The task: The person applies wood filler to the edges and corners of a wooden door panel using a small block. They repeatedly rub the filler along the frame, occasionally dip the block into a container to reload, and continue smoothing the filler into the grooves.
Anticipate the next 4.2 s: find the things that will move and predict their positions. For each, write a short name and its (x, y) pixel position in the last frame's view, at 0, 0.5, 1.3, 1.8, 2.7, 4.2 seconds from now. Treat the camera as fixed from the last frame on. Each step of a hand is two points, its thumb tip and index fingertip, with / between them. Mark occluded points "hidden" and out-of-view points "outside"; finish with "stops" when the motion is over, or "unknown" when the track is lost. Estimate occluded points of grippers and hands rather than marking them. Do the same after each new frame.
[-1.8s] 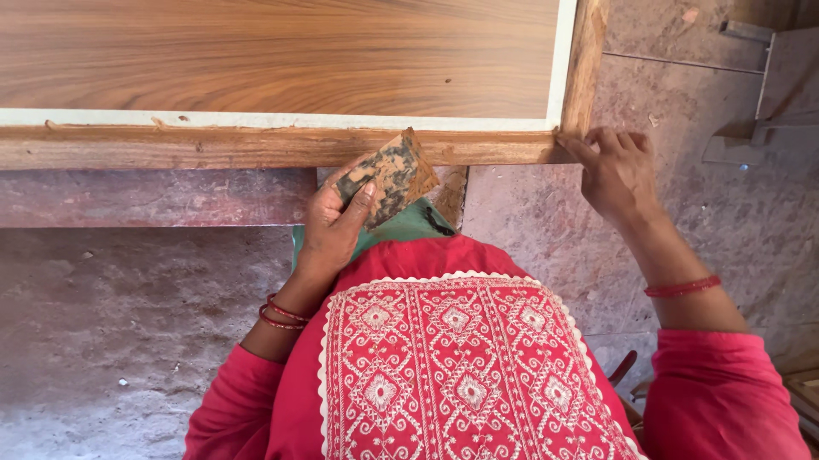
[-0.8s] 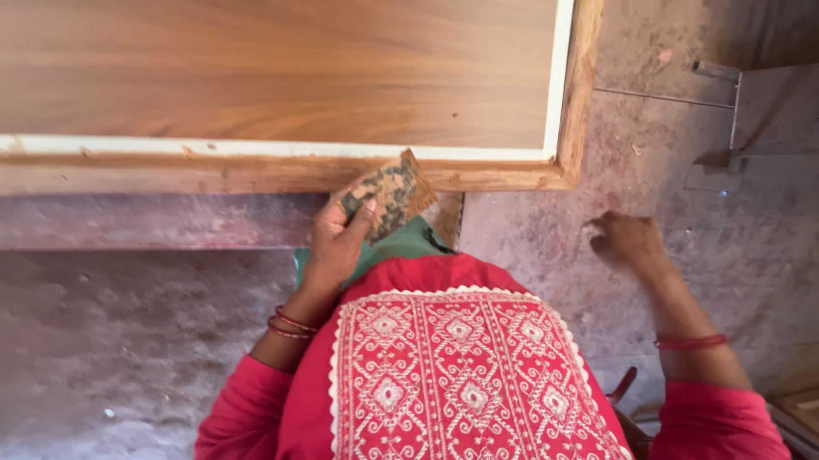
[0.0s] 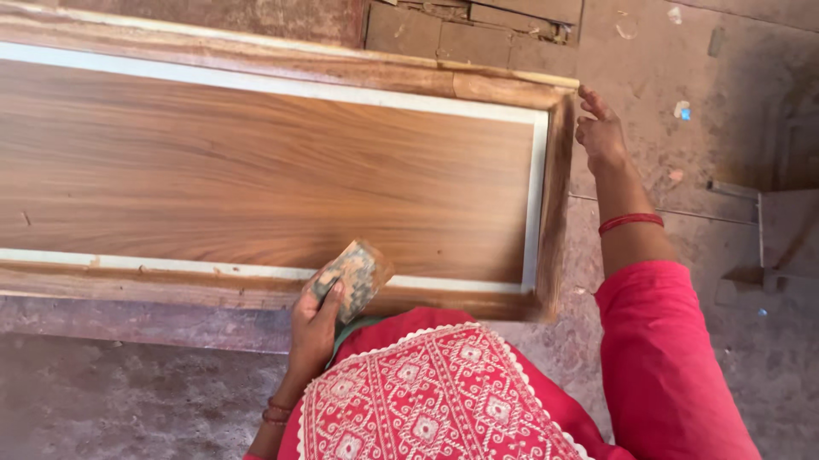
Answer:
filler-stained metal scraper blade: (352, 280) (352, 269) (348, 268) (349, 267) (369, 257) (402, 269)
left hand: (338, 286)/(343, 270) (338, 275)/(343, 261) (336, 275)/(339, 258) (337, 274)/(338, 254) (354, 263)/(355, 242) (387, 298)/(411, 289)
right hand: (581, 121)/(582, 91) (571, 123)/(573, 90) (587, 123)/(588, 97) (582, 117)/(580, 93) (468, 214)/(445, 189) (447, 228)/(407, 221)

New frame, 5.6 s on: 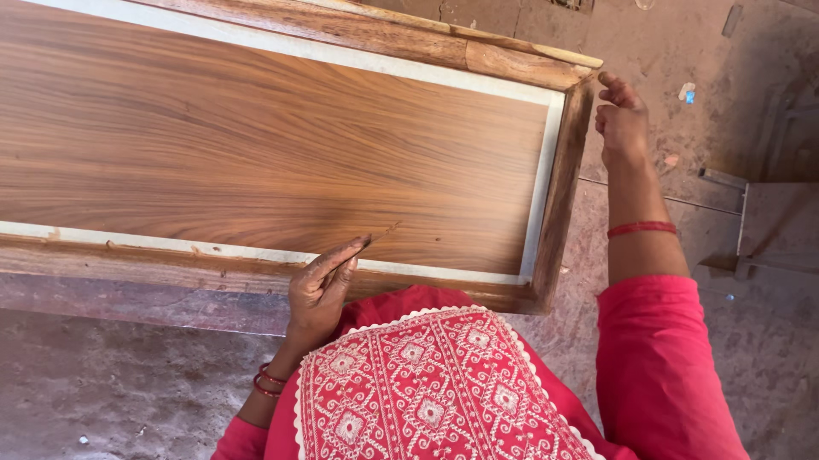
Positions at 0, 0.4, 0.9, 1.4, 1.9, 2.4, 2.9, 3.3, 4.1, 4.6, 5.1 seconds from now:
filler-stained metal scraper blade: (360, 247) (360, 244) (356, 245) (360, 245) (347, 246) (348, 250) (338, 253) stops
left hand: (354, 263)/(359, 245) (349, 264)/(355, 244) (346, 264)/(349, 244) (349, 262)/(351, 241) (338, 265)/(337, 244) (339, 267)/(337, 246) (330, 265)/(329, 247) stops
right hand: (600, 111)/(602, 77) (601, 112)/(594, 74) (609, 108)/(592, 74) (584, 104)/(578, 81) (488, 234)/(465, 211) (471, 255)/(441, 235) (536, 197)/(530, 179) (602, 118)/(598, 87) (587, 101)/(581, 86) (582, 108)/(579, 82) (574, 120)/(577, 83)

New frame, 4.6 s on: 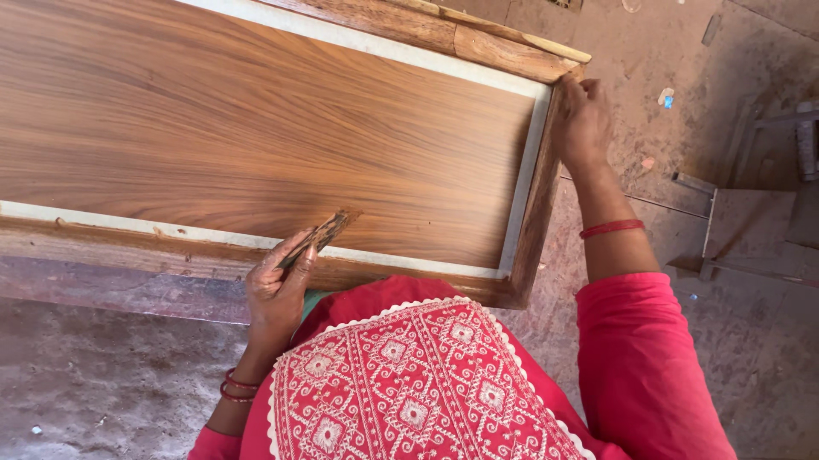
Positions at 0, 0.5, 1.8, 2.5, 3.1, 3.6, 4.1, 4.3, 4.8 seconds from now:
filler-stained metal scraper blade: (320, 238) (316, 237) (311, 241) (292, 251) (286, 253) (283, 254) (293, 245) (293, 245) (288, 252)
left hand: (311, 254)/(310, 234) (307, 254)/(306, 233) (302, 259)/(301, 236) (282, 269)/(282, 246) (277, 267)/(278, 246) (275, 272)/(269, 250) (285, 263)/(280, 241) (285, 263)/(282, 240) (283, 270)/(280, 247)
right hand: (568, 104)/(566, 77) (559, 116)/(564, 79) (547, 121)/(562, 84) (548, 107)/(560, 81) (570, 115)/(561, 96) (632, 74)/(606, 67) (569, 80)/(562, 63) (567, 89)/(559, 60) (570, 87)/(564, 63)

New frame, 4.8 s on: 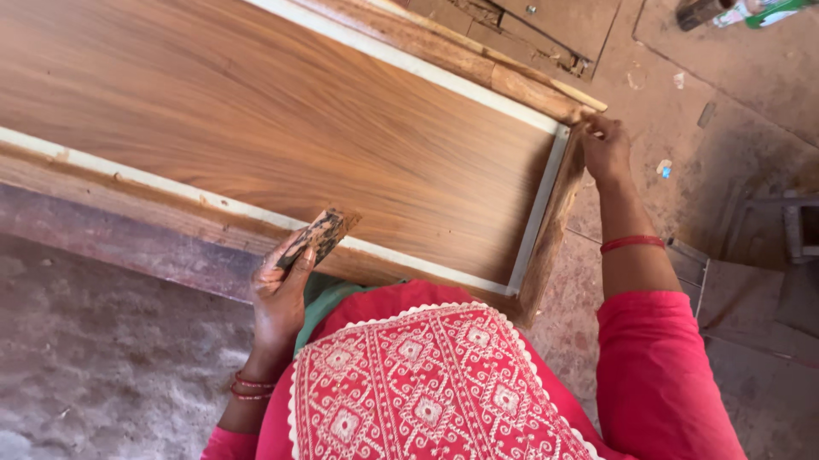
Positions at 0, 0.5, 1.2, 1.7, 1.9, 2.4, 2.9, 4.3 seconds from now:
filler-stained metal scraper blade: (316, 239) (313, 247) (164, 229) outside outside outside outside outside
left hand: (309, 254)/(309, 233) (315, 260)/(317, 237) (156, 249)/(151, 240) outside outside outside outside outside
right hand: (584, 135)/(580, 114) (577, 126)/(559, 119) (238, 240)/(225, 222) outside outside outside outside outside

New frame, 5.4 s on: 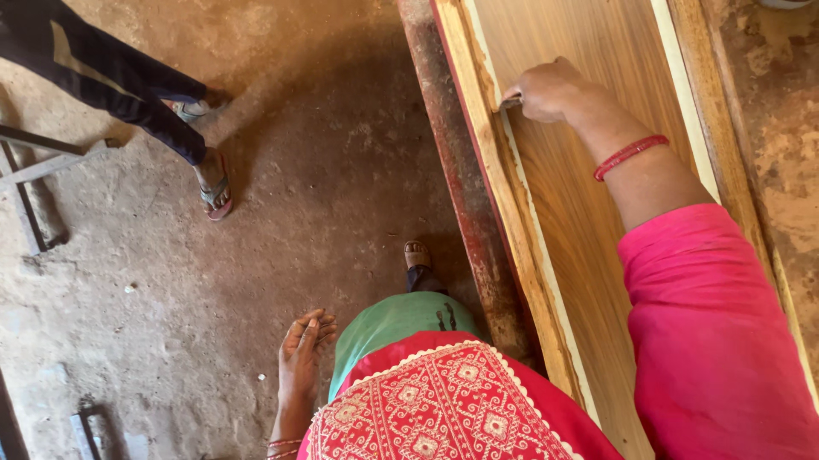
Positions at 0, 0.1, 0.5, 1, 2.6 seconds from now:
filler-stained metal scraper blade: (508, 102) (512, 107) (529, 145) (546, 197) hidden
left hand: (311, 322)/(320, 313) (309, 327)/(318, 318) (303, 353)/(312, 341) (315, 341)/(325, 329) (383, 125)/(387, 124)
right hand: (534, 102)/(504, 105) (541, 108)/(508, 111) (558, 150)/(526, 149) (567, 198)/(540, 196) unknown

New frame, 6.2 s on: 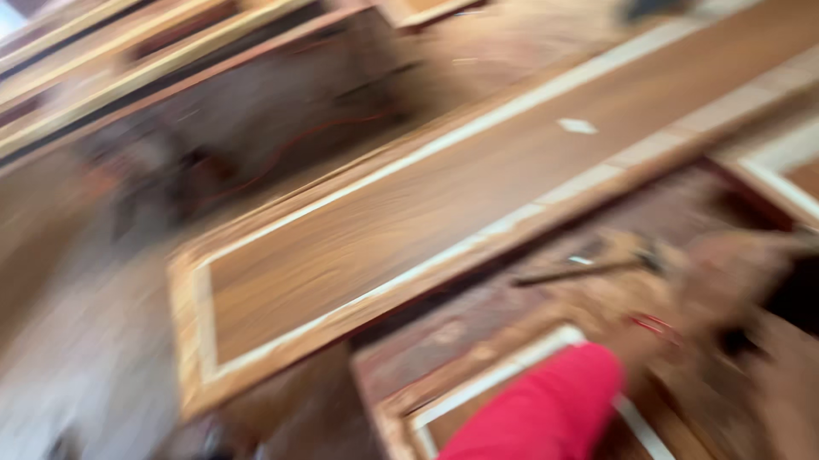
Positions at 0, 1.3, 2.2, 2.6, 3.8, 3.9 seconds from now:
wood filler bucket with orange label: (758, 307) (797, 325) (785, 330) (800, 337) (801, 347) (805, 350)
left hand: (794, 267)/(808, 252) (728, 260)/(752, 251) (713, 272)/(730, 260) (732, 274)/(759, 265) (748, 291)/(780, 282) (755, 294)/(786, 285)

